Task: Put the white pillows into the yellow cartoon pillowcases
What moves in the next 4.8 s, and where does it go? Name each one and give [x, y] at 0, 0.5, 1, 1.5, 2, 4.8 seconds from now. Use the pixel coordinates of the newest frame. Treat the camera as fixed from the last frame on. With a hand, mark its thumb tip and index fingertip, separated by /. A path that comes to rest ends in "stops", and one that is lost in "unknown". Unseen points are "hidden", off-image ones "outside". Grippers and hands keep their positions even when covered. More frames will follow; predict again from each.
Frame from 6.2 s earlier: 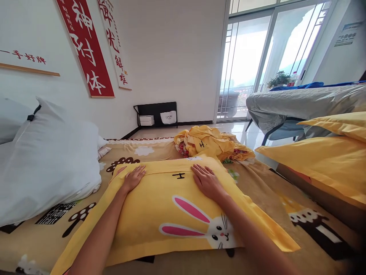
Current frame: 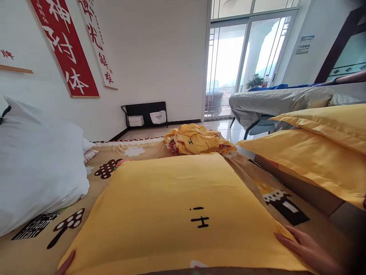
pillow in yellow cartoon pillowcase: [174, 210] [171, 210] [174, 208] [174, 207] [175, 207] [172, 180]
right hand: [272, 230]/[272, 233] [225, 202]/[213, 187] [141, 231]/[144, 202] [203, 212]/[204, 192] [233, 186]/[227, 173] [300, 88]/[301, 106]

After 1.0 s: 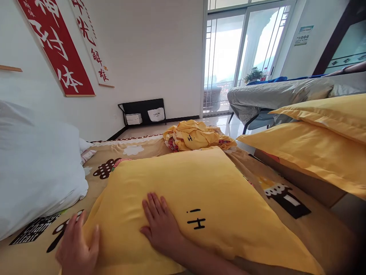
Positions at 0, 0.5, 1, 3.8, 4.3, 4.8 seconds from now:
pillow in yellow cartoon pillowcase: [174, 206] [175, 206] [176, 206] [172, 179] [175, 185] [191, 203]
left hand: [95, 225]/[80, 210] [136, 204]/[134, 189] [136, 204]/[134, 189] [7, 147]/[26, 159] [28, 148]/[38, 170] [1, 128]/[14, 141]
right hand: [141, 231]/[144, 202] [204, 209]/[205, 189] [235, 183]/[228, 169] [306, 78]/[307, 97] [257, 101]/[260, 99] [88, 134]/[86, 137]

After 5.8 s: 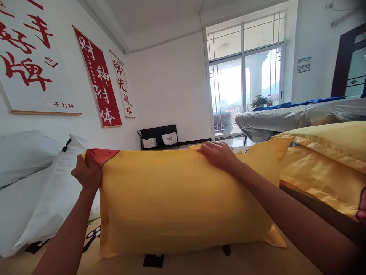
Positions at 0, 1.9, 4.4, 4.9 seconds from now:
pillow in yellow cartoon pillowcase: [186, 200] [193, 201] [195, 218] [198, 224]
left hand: [88, 155]/[90, 162] [113, 187]/[114, 194] [134, 207]/[131, 217] [125, 217]/[125, 224]
right hand: [200, 149]/[207, 156] [268, 165]/[268, 174] [260, 199]/[263, 207] [289, 224]/[288, 233]

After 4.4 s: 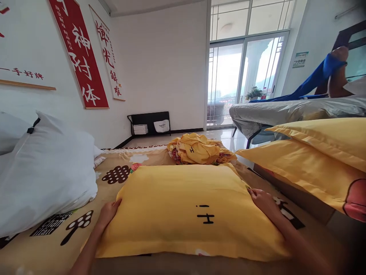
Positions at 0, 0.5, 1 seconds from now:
left hand: [121, 198]/[118, 208] [110, 208]/[111, 215] [126, 187]/[123, 183]
right hand: [249, 189]/[250, 197] [274, 213]/[271, 220] [246, 190]/[243, 185]

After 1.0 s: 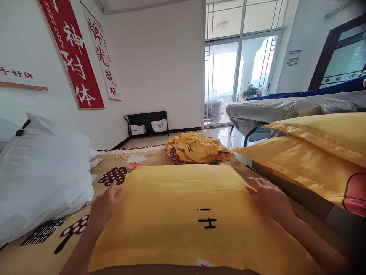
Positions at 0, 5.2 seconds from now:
pillow in yellow cartoon pillowcase: [186, 212] [260, 125]
left hand: [122, 189]/[120, 185] [173, 208]/[177, 206]

